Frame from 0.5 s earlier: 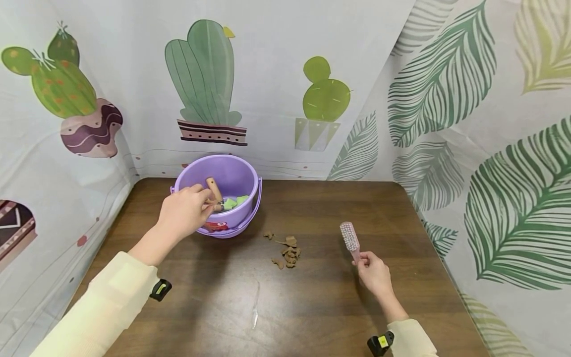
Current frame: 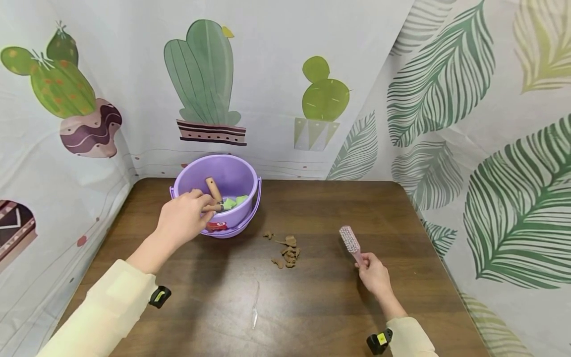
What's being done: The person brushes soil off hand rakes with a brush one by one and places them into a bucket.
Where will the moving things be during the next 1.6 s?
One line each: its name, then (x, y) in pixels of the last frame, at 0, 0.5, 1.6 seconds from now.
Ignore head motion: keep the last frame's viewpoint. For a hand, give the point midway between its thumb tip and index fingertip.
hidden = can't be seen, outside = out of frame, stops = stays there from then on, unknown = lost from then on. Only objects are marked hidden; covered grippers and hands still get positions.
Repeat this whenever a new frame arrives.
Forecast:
left hand: (213, 209) (213, 217) (213, 238)

